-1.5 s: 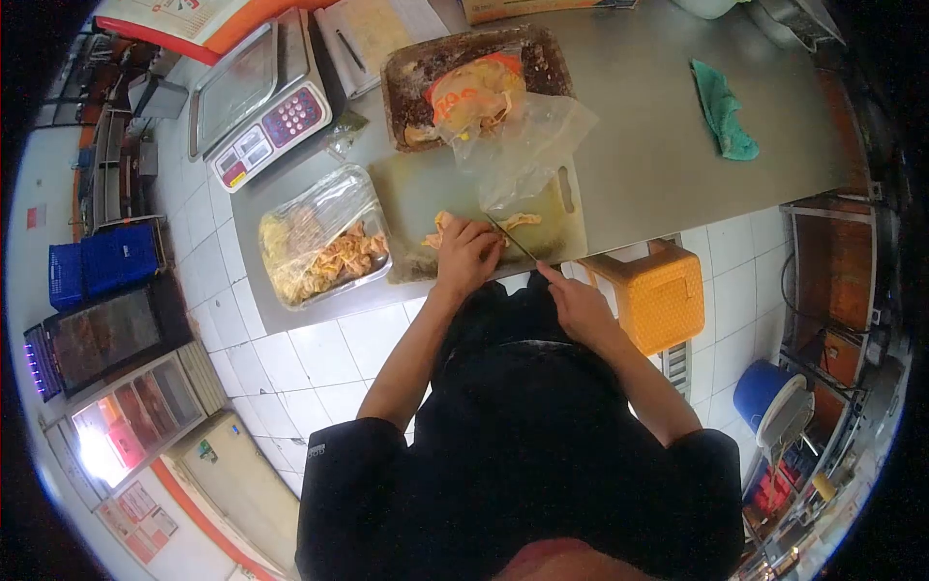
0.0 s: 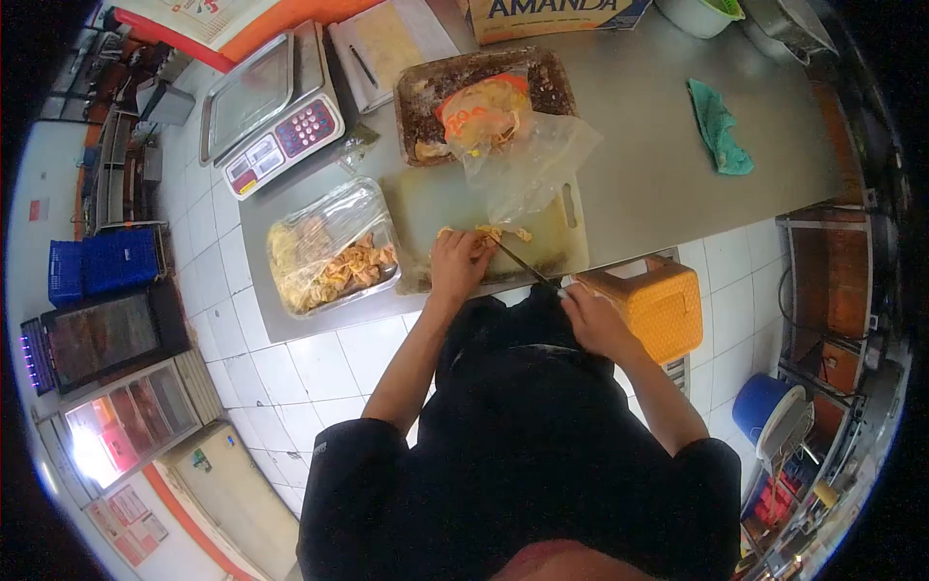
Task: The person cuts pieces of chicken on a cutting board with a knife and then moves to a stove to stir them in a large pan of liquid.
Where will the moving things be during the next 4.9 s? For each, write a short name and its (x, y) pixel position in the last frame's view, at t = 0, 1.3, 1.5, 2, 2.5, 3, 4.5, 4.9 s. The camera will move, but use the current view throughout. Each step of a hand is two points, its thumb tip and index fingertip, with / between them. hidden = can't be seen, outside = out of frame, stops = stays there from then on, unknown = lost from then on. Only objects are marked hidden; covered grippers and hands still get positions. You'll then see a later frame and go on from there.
kitchen knife: (534, 272) (534, 273) (532, 272) (506, 260) (513, 265) (514, 260) (496, 289) (479, 253)
left hand: (491, 249)/(483, 236) (488, 251)/(482, 246) (488, 252)/(482, 248) (484, 250)/(480, 250) (483, 249)/(479, 246) (451, 247)/(450, 240) (463, 260)/(461, 254) (464, 255)/(460, 251)
right hand: (565, 301)/(567, 293) (569, 307)/(574, 300) (562, 299)/(567, 290) (531, 292)/(520, 265) (542, 298)/(530, 273) (540, 295)/(531, 268) (512, 328)/(510, 302) (492, 290)/(491, 262)

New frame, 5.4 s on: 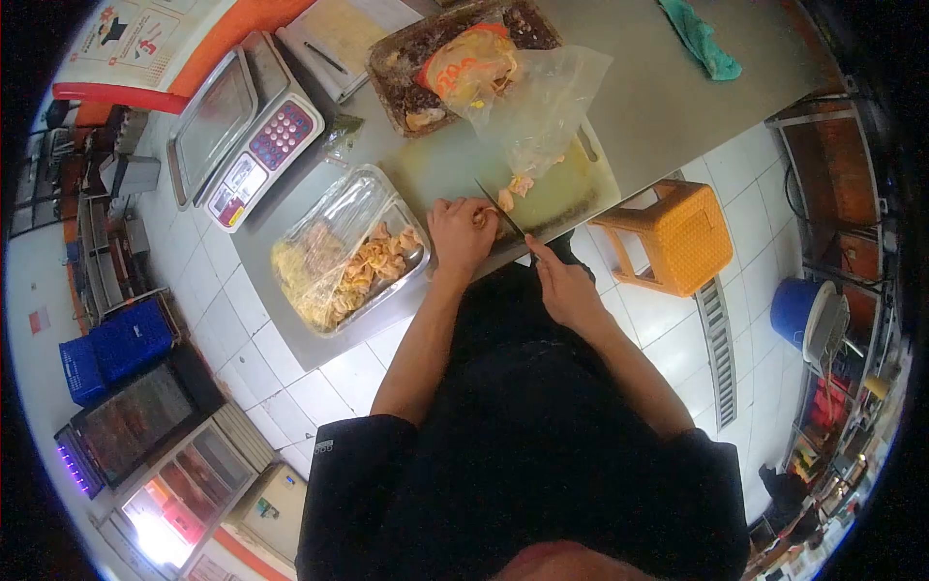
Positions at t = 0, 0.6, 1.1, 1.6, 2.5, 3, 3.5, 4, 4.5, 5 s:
kitchen knife: (514, 225) (527, 234) (500, 223) (543, 229) (520, 232) (503, 245) (485, 236) (527, 233) (521, 236) (490, 209)
raw chicken skin pieces: (501, 202) (498, 205) (498, 203) (482, 210) (487, 209) (484, 209) (484, 208) (482, 210) (502, 202) (501, 203)
left hand: (490, 213)/(486, 208) (487, 224)/(489, 218) (488, 222)/(485, 215) (472, 217)/(469, 206) (479, 223)/(458, 198) (475, 239)/(467, 228) (476, 240)/(469, 232) (474, 219)/(472, 207) (489, 219)/(485, 216) (491, 225)/(489, 219)
right hand: (540, 265)/(532, 238) (553, 266)/(544, 238) (529, 261)/(518, 231) (571, 274)/(564, 245) (555, 266)/(543, 237) (538, 278)/(521, 251) (525, 266)/(507, 239) (563, 272)/(552, 243) (551, 272)/(541, 240) (520, 248)/(511, 219)

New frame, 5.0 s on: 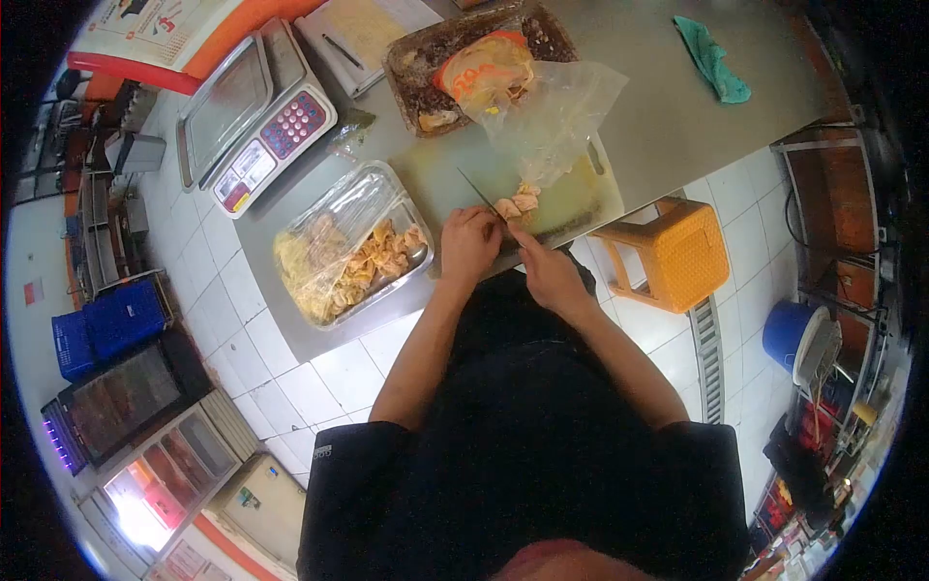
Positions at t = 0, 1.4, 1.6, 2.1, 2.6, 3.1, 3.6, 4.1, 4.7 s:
kitchen knife: (496, 214) (526, 241) (514, 260) (479, 231) (529, 266) (537, 260) (528, 245) (517, 253) (527, 257)
raw chicken skin pieces: (508, 209) (493, 229) (493, 226) (495, 221) (498, 221) (505, 215) (513, 211) (506, 222) (509, 221)
left hand: (496, 230)/(494, 223) (475, 247)/(469, 238) (478, 249)/(474, 239) (487, 251)/(483, 245) (471, 260)/(461, 257) (491, 215)/(486, 204) (497, 225)/(491, 220) (492, 242)/(486, 237) (478, 251)/(471, 243)
right hand: (523, 254)/(516, 226) (555, 281)/(546, 253) (546, 295)/(535, 266) (511, 267)/(499, 239) (569, 303)/(555, 274) (572, 296)/(561, 268) (558, 283)/(548, 255) (547, 291)/(537, 261) (566, 298)/(555, 269)

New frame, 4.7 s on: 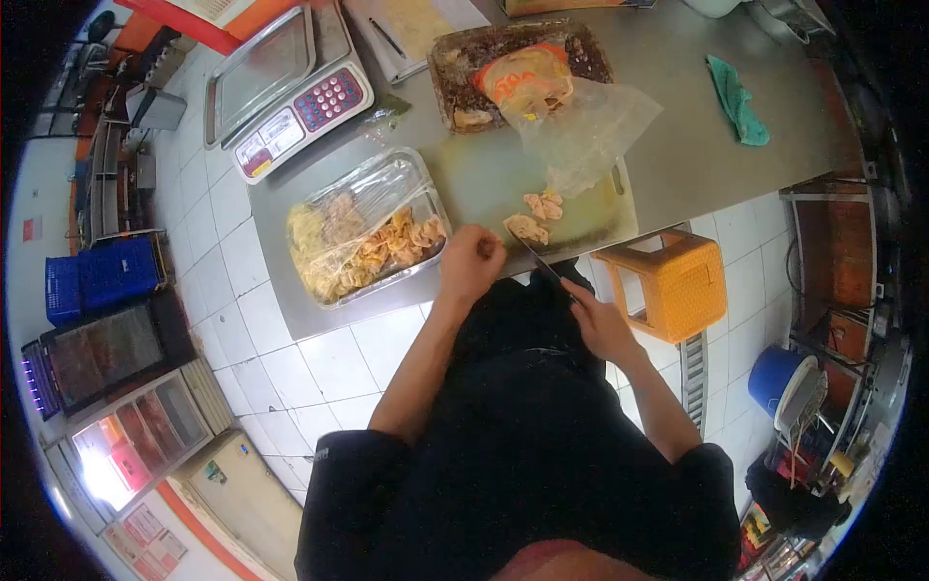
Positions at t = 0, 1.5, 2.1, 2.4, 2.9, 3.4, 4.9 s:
kitchen knife: (541, 263) (517, 218) (566, 278) (582, 242) (630, 246) (635, 235) (728, 214)
raw chicken skin pieces: (530, 225) (538, 213) (542, 214) (542, 214) (548, 206) (411, 234) hidden
clear plastic bag of chicken with orange print: (560, 109) (560, 109) (560, 109) (560, 109) (560, 109) (560, 109) (575, 46)
left hand: (495, 250)/(489, 242) (515, 239)/(512, 237) (500, 240)/(495, 239) (513, 243)/(511, 223) (550, 225)/(554, 210) (410, 234)/(412, 220) (595, 59)/(581, 47)
right hand: (574, 308)/(567, 278) (534, 256)/(531, 228) (593, 323)/(586, 292) (602, 288)/(605, 257) (634, 299)/(641, 268) (641, 284)/(644, 259) (731, 251)/(730, 232)

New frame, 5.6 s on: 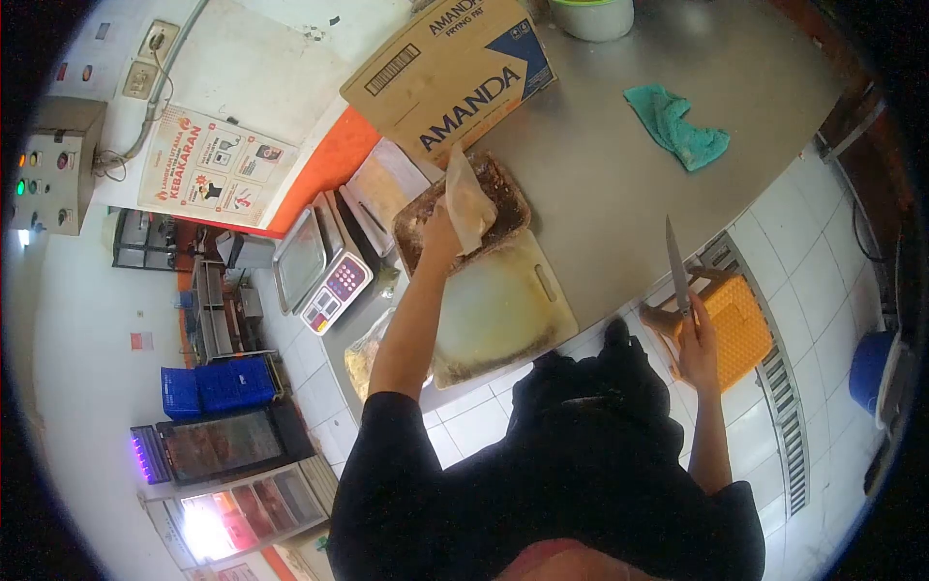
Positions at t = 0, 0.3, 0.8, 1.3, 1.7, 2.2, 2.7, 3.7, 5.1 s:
kitchen knife: (678, 273) (685, 279) (687, 287) (638, 271) (606, 301) (581, 319) (540, 332) (507, 334) (524, 343)
clear plastic bag of chicken with orange print: (466, 206) (460, 206) (457, 225) (465, 234) stops
flat yellowish chicken skin: hidden hidden (433, 232) (354, 300) (422, 313) (486, 332) (513, 320) (501, 324) (503, 315)
lumpy raw chicken piece: hidden hidden hidden (371, 278) (448, 312) stops
left hand: (461, 225)/(448, 209) (460, 219)/(448, 204) (417, 230)/(417, 221) (342, 277)/(340, 266) (420, 296)/(411, 299) (481, 331)/(479, 323) (517, 322)/(509, 310) (500, 333)/(499, 330) (483, 332)/(483, 330)
right hand: (687, 318)/(688, 293) (689, 328)/(692, 305) (693, 332)/(695, 308) (651, 319)/(652, 291) (613, 349)/(618, 321) (590, 368)/(594, 341) (560, 369)/(562, 343) (527, 366)/(520, 340) (547, 371)/(543, 343)

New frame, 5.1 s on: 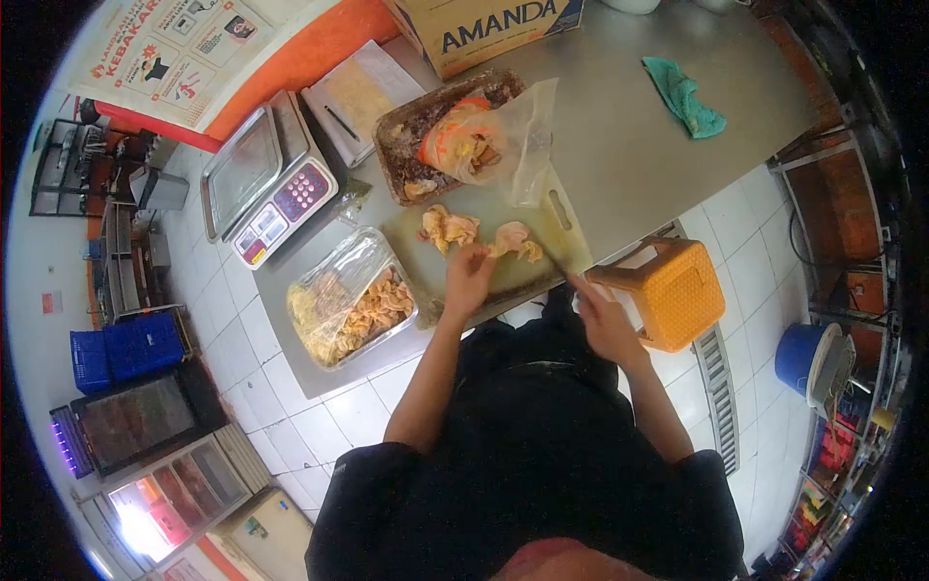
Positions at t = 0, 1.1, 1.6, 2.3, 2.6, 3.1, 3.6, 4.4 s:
kitchen knife: (557, 267) (548, 273) (555, 272) (506, 260) (530, 282) (566, 273) (581, 254) (542, 280)
left hand: (490, 258)/(488, 257) (498, 285)/(489, 277) (478, 294)/(467, 283) (498, 267)/(496, 266) (483, 266)/(478, 261) (521, 247)/(513, 239) (506, 228)/(499, 228) (495, 280)/(486, 269)
right hand: (584, 300)/(580, 267) (577, 309)/(568, 282) (580, 311)/(572, 281) (529, 294)/(519, 265) (560, 317)/(549, 287) (592, 312)/(584, 283) (605, 299)/(602, 268) (569, 313)/(560, 285)

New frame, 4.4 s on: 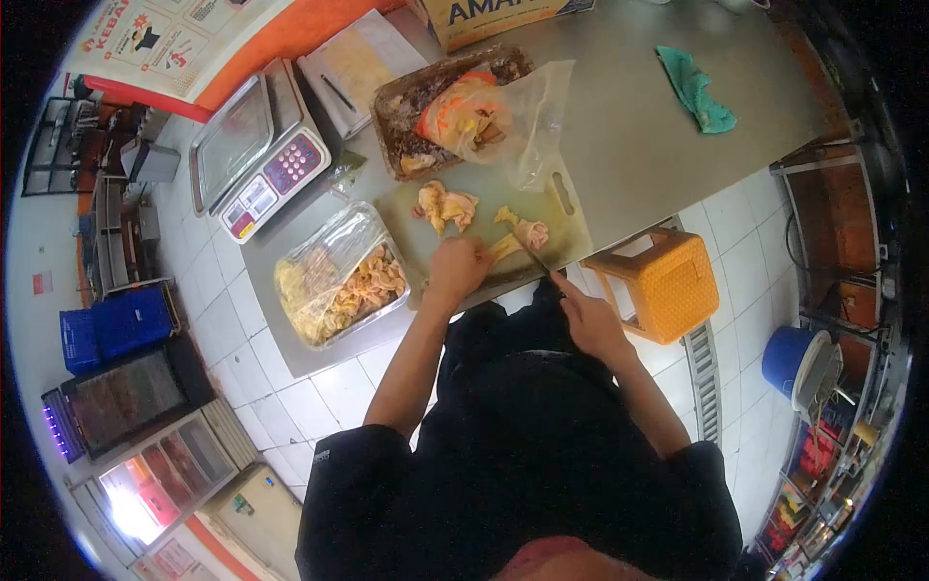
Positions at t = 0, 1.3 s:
kitchen knife: (541, 266) (564, 265)
left hand: (491, 263)/(483, 250) (528, 245)/(522, 232)
right hand: (568, 301)/(560, 272) (588, 304)/(583, 273)

